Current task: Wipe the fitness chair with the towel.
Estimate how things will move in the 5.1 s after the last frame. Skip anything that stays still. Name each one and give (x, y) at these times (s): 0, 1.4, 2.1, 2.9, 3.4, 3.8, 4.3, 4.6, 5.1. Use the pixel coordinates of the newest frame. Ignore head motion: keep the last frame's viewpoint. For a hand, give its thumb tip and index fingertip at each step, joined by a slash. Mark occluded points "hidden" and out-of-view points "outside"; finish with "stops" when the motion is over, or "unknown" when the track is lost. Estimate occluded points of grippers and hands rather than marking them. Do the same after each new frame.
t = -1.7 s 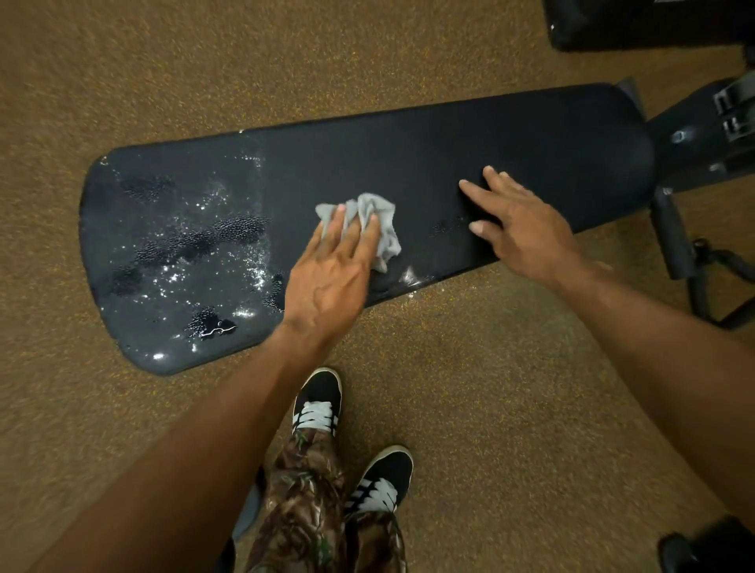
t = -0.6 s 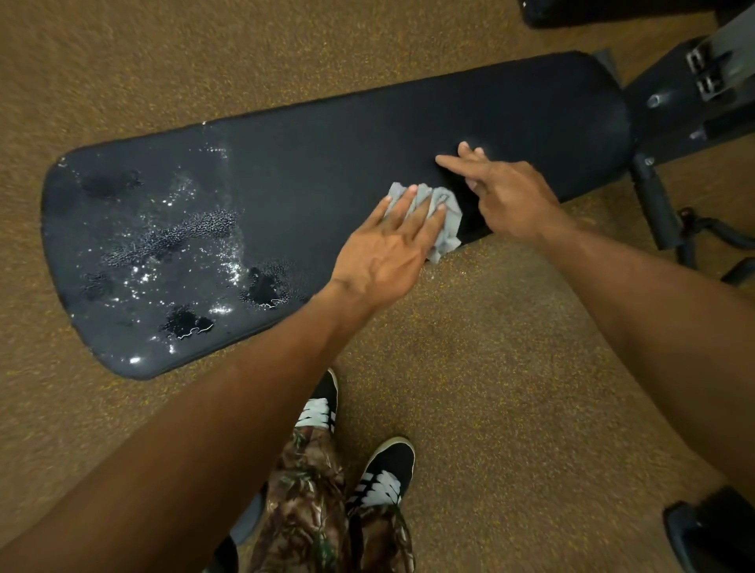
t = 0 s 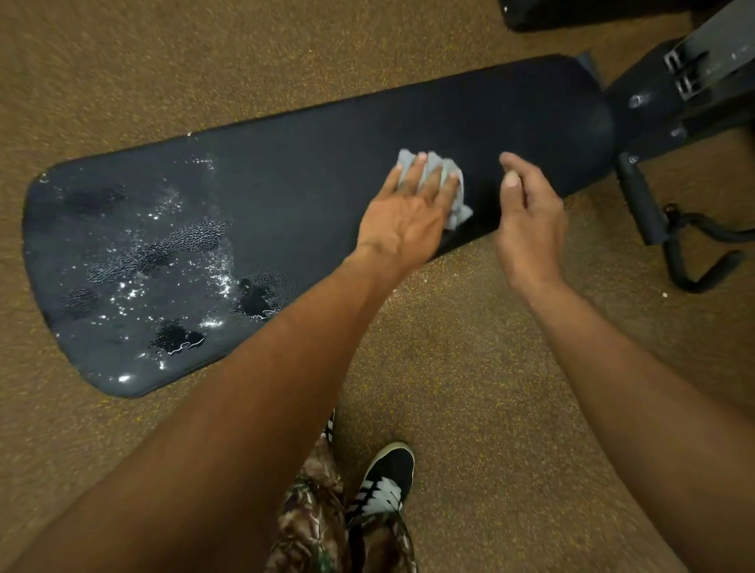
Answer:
light gray towel: (433, 188) (345, 159) (303, 174) (178, 146) (169, 159) (178, 149) (177, 148) (194, 193) (152, 194)
left hand: (435, 211)/(452, 163) (284, 248)/(269, 214) (298, 261)/(268, 230) (345, 274)/(261, 230) (344, 274)/(256, 229) (300, 281)/(253, 237) (268, 294)/(198, 246) (267, 298)/(195, 246) (272, 299)/(195, 246)
right hand: (512, 177)/(503, 155) (346, 134)/(355, 131) (287, 233)/(280, 185) (189, 170)/(163, 144) (184, 181)/(162, 162) (183, 173)/(163, 139) (182, 170)/(167, 138) (211, 219)/(191, 194) (177, 215)/(147, 190)

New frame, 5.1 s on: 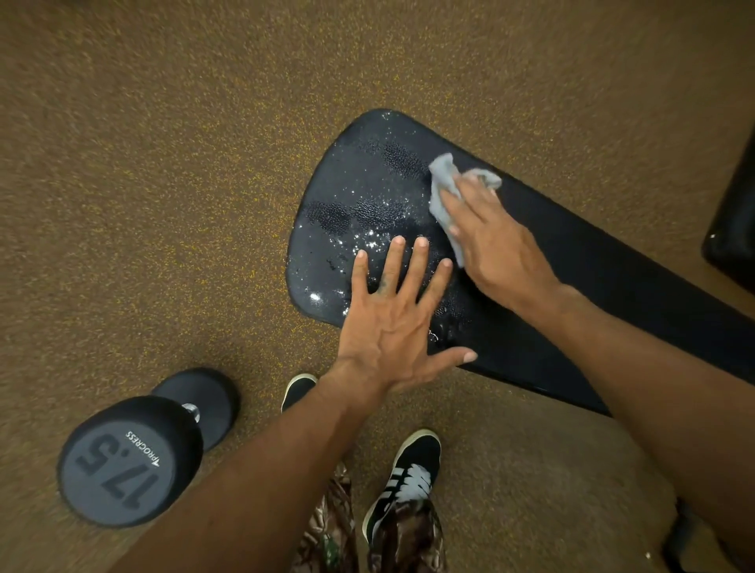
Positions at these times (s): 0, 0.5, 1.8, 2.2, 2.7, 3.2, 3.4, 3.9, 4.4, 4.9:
light gray towel: (455, 197) (435, 161) (421, 166) (389, 123) (421, 183) (419, 166) (419, 158) (377, 146) (402, 172) (392, 169)
left hand: (476, 346)/(445, 254) (476, 351)/(444, 255) (476, 355)/(444, 255) (473, 350)/(444, 254) (428, 261)/(421, 212) (452, 216)/(466, 173) (435, 190)/(447, 142) (387, 183)/(392, 145) (399, 198)/(415, 151) (390, 227)/(384, 174)
right hand: (457, 225)/(448, 187) (435, 196)/(423, 160) (437, 202)/(417, 169) (384, 162)/(374, 134) (475, 245)/(501, 174) (456, 286)/(510, 203) (454, 283)/(508, 206) stops

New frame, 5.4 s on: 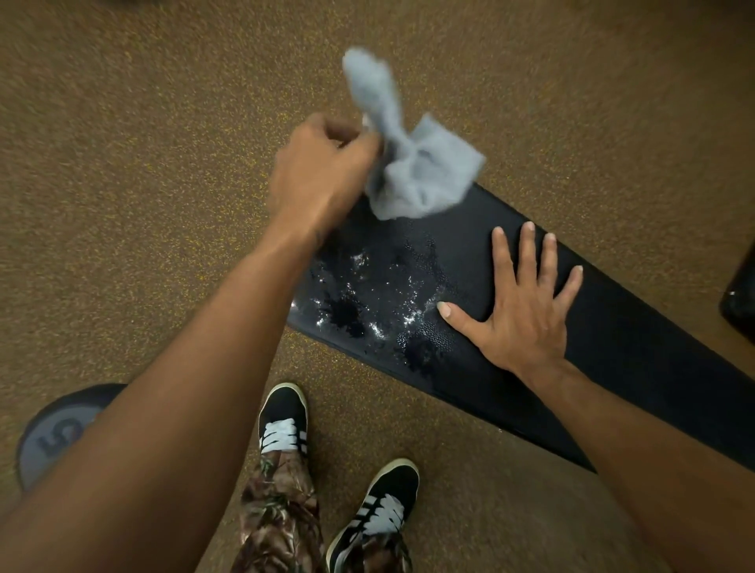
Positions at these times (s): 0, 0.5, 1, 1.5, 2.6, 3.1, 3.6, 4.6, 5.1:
light gray towel: (413, 154) (422, 205) (396, 198) (391, 193) (335, 198) (361, 170) (340, 271) (321, 268) (359, 261)
left hand: (380, 132)/(365, 135) (420, 178)/(417, 155) (427, 197)/(394, 197) (422, 242)/(433, 192) (334, 224)/(342, 180) (358, 196)/(372, 145) (348, 314)/(355, 267) (328, 300)/(332, 250) (374, 291)/(378, 241)
right hand: (441, 301)/(503, 233) (441, 300)/(502, 233) (443, 300)/(502, 233) (442, 301)/(502, 234) (442, 301)/(501, 234) (474, 283)/(503, 234) (501, 273)/(506, 233) (478, 282)/(504, 235) (496, 353)/(507, 307)

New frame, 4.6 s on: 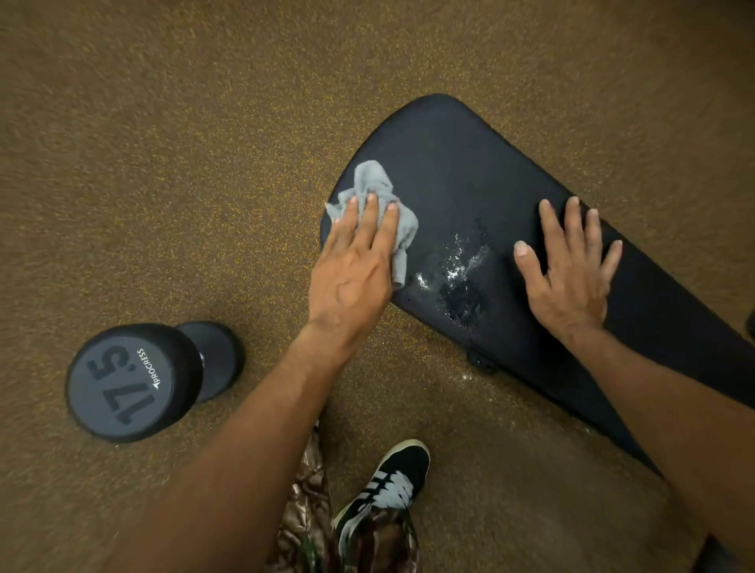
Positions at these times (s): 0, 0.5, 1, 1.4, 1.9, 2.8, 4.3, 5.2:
light gray towel: (375, 216) (411, 215) (450, 259) (416, 235) (461, 230) (442, 269) (480, 275) (425, 271)
left hand: (378, 247)/(386, 201) (423, 242)/(431, 196) (449, 295)/(474, 255) (422, 265)/(431, 231) (462, 257)/(482, 225) (432, 275)/(453, 234) (323, 246)/(344, 208) (320, 277)/(332, 231)
right hand: (522, 243)/(549, 205) (533, 313)/(547, 273) (538, 308)/(546, 271) (545, 308)/(546, 272) (557, 309)/(550, 272) (552, 307)/(549, 272) (447, 317)/(442, 275) (416, 318)/(412, 270)

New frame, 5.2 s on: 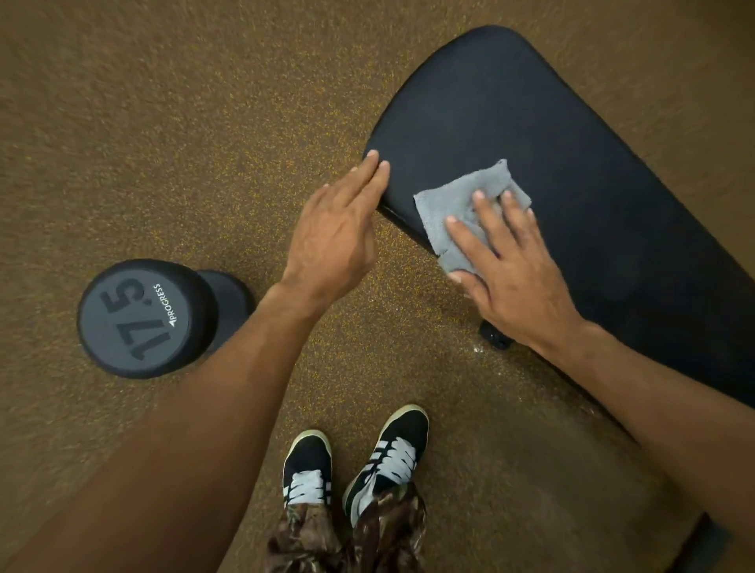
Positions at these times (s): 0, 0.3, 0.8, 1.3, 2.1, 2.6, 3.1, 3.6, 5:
light gray towel: (472, 215) (405, 169) (497, 269) (543, 287) (666, 249) (680, 342) (688, 338) (730, 389) (642, 256)
left hand: (360, 214)/(376, 164) (338, 231)/(329, 179) (392, 207)/(399, 165) (502, 223)/(491, 181) (555, 248)/(559, 191) (560, 246)/(559, 190) (632, 338)/(656, 288) (636, 343)/(658, 288) (526, 209)/(533, 177)
right hand: (458, 265)/(458, 214) (409, 210)/(382, 175) (511, 317)/(476, 289) (551, 310)/(554, 270) (673, 238)/(699, 218) (666, 365)/(698, 321) (672, 365)/(682, 328) (713, 407)/(737, 376) (599, 208)/(606, 192)

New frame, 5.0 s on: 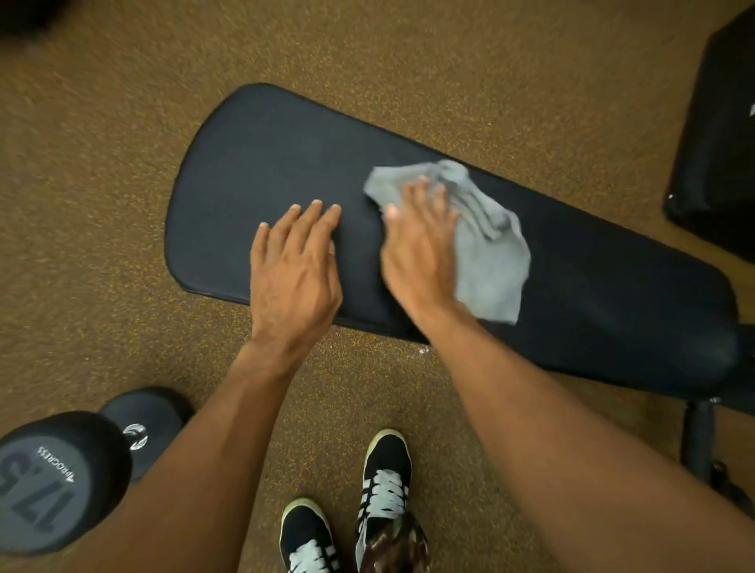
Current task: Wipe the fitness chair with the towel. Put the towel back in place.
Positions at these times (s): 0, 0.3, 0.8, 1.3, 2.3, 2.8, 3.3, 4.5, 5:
light gray towel: (462, 234) (415, 217) (637, 313) (507, 301) (566, 405) (635, 447) outside outside outside
left hand: (324, 244)/(326, 209) (305, 252)/(306, 221) (418, 277)/(423, 250) (473, 288)/(482, 213) (596, 360)/(592, 339) (604, 403)/(589, 390) outside outside outside
right hand: (400, 210)/(412, 188) (364, 261)/(358, 221) (625, 337)/(629, 313) (548, 259)/(515, 262) (657, 440)/(655, 406) outside outside outside outside

